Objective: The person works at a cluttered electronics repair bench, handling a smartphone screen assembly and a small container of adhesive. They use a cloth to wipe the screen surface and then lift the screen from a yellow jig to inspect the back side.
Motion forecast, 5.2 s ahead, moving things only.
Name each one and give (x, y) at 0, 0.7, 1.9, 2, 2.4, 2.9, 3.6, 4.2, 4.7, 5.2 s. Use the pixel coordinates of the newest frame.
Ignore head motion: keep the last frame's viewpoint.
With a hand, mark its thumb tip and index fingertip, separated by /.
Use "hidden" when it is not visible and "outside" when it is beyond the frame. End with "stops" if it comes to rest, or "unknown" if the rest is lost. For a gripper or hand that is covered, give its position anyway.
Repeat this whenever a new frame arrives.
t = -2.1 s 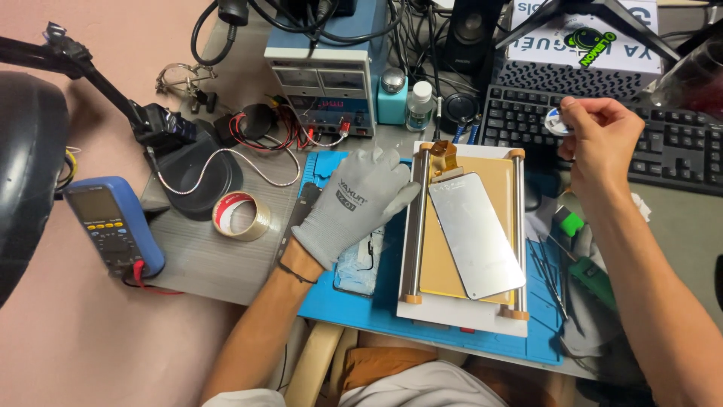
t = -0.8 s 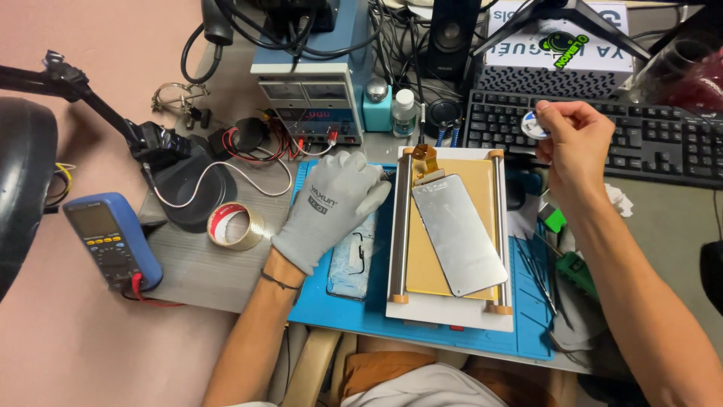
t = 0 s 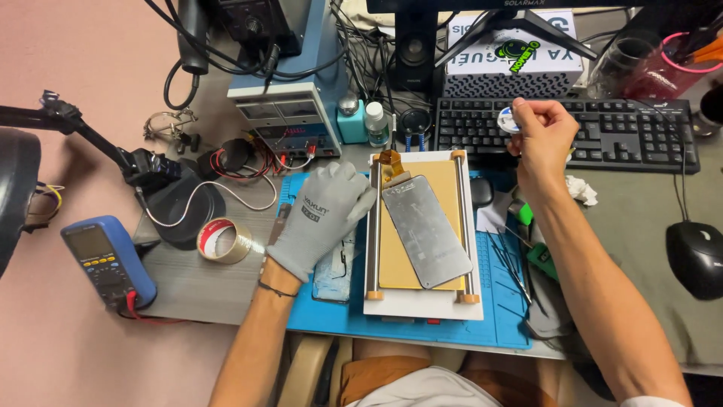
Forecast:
small blue and white wire spool: (508, 120) (514, 120) (516, 124) (516, 124) (509, 127) (488, 135) (478, 148) (502, 129) (509, 122) (499, 132)
left hand: (371, 194)/(354, 199) (375, 193)/(361, 203) (381, 199)/(368, 206) (383, 199)/(369, 206) (375, 196)/(363, 205) (350, 191)/(341, 200) (331, 190)/(323, 198) (360, 194)/(349, 201) (373, 200)/(362, 212) (370, 200)/(356, 209)
right hand: (516, 102)/(520, 107) (525, 103)/(528, 109) (526, 109)/(531, 114) (527, 108)/(532, 113) (514, 108)/(510, 111) (489, 129)/(490, 123) (476, 138)/(475, 132) (504, 119)/(504, 116) (516, 111)/(519, 110) (500, 116)/(504, 116)

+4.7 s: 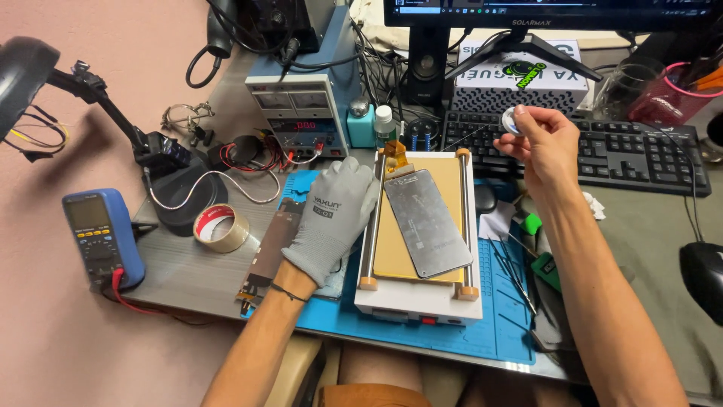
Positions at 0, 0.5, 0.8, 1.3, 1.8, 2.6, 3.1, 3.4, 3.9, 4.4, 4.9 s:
small blue and white wire spool: (512, 121) (501, 129) (485, 132) (482, 132) (475, 140) (473, 142) (469, 143) (475, 139) (474, 137) (477, 121) (475, 121)
left hand: (372, 183)/(360, 192) (369, 186)/(354, 192) (367, 185)/(353, 194) (369, 186)/(353, 198) (369, 186)/(355, 195) (372, 190)/(354, 206) (369, 188)/(356, 205) (376, 190)/(363, 194) (374, 181)/(361, 187) (374, 161)/(366, 169) (374, 167)/(376, 167)
right hand: (518, 108)/(521, 110) (503, 112)/(506, 115) (485, 122)/(495, 118) (479, 126)/(483, 112) (473, 131)/(475, 123) (475, 135)/(489, 138) (471, 133)/(479, 129) (480, 127)/(488, 123) (480, 125)/(489, 124) (483, 117)/(483, 106) (484, 120)/(492, 110)

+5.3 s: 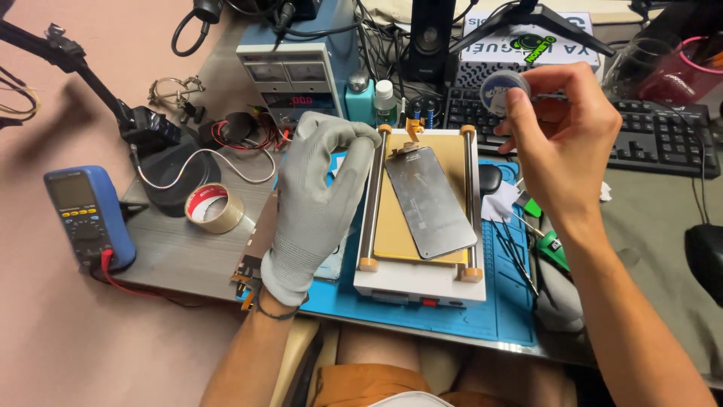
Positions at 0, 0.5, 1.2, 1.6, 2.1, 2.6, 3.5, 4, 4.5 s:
small blue and white wire spool: (503, 94) (502, 103) (450, 98) (439, 91) (450, 93) (457, 66) (505, 265) (675, 355) (688, 325)
left hand: (361, 140)/(375, 147) (303, 146)/(329, 153) (219, 157)/(236, 151) (192, 184)/(203, 178) (117, 195)/(133, 180) (183, 188)/(202, 196) (390, 260)/(378, 200) (426, 332)/(427, 328) (403, 333)/(402, 332)
right hand: (514, 88)/(523, 92) (511, 96)/(518, 99) (458, 91)/(463, 80) (439, 82)/(441, 74) (454, 88)/(449, 84) (464, 61)/(475, 54) (531, 275)/(528, 256) (693, 356)/(685, 336) outside

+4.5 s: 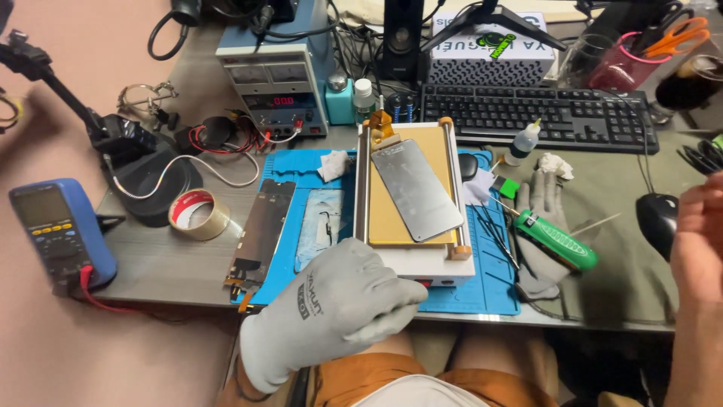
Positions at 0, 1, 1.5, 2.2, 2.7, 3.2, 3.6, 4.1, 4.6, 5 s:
small blue and white wire spool: (652, 268) (665, 222) (638, 223) (638, 210) (623, 209) (631, 213) (673, 197) (664, 203) (643, 207) (649, 199)
left hand: (418, 299)/(417, 299) (228, 234)/(249, 225) (191, 257)/(199, 272) (186, 245)/(192, 245) (150, 240)/(160, 251) (171, 243)/(176, 245) (240, 251)/(242, 242) (290, 249)/(301, 252) (314, 247)/(331, 251) (346, 251)/(372, 259)
right hand: outside (676, 233)/(674, 198) (639, 233)/(642, 198) (633, 216)/(675, 201) (628, 209)/(658, 214) (628, 227)/(649, 201) (662, 213)/(703, 182) (677, 205)/(703, 183) (656, 202)/(682, 223) (649, 206)/(671, 180)

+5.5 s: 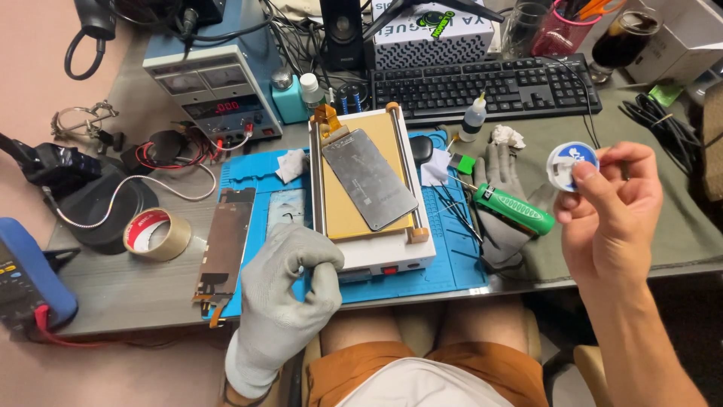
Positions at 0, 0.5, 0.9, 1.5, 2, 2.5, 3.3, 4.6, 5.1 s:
small blue and white wire spool: (572, 165) (571, 175) (560, 172) (528, 200) (513, 207) (489, 214) (471, 219) (445, 249) (441, 253)
left hand: (308, 260)/(328, 274) (342, 268)/(359, 280) (352, 270)/(367, 283) (365, 271)/(379, 278) (380, 275)/(391, 286) (387, 277)/(396, 289) (405, 278)/(416, 288) (412, 280)/(417, 290) (408, 276)/(408, 287)
right hand: (580, 168)/(610, 159) (580, 170)/(598, 165) (562, 179)/(589, 165) (537, 196)/(565, 202) (510, 218)/(531, 188) (496, 221)/(519, 195) (479, 230)/(490, 195) (446, 268)/(448, 227) (449, 272)/(442, 224)

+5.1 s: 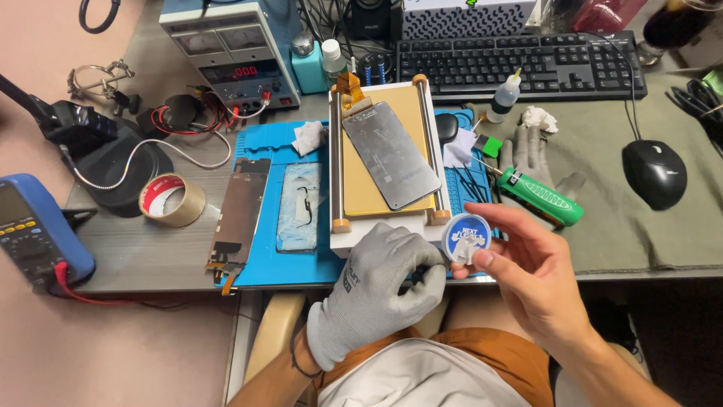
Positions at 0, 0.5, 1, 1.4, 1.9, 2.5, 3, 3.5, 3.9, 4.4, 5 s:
small blue and white wire spool: (467, 239) (465, 236) (467, 228) (465, 230) (463, 233) (462, 235) (454, 236) (457, 234) (497, 188) (570, 158) (574, 159)
left hand: (431, 261)/(431, 273) (430, 261)/(436, 272) (445, 257)/(436, 276) (445, 255)/(431, 281) (454, 258)/(437, 284) (452, 259)/(439, 285) (424, 253)/(438, 260) (394, 231)/(403, 209) (401, 235)/(417, 222) (412, 233)/(432, 220) (379, 214)/(393, 211)
right hand: (474, 259)/(469, 209) (479, 249)/(468, 210) (478, 244)/(475, 211) (476, 246)/(478, 212) (473, 249)/(483, 218) (471, 252)/(487, 225) (462, 253)/(477, 228) (466, 248)/(477, 223) (504, 196)/(519, 174) (587, 156)/(580, 146) (627, 143)/(617, 133)

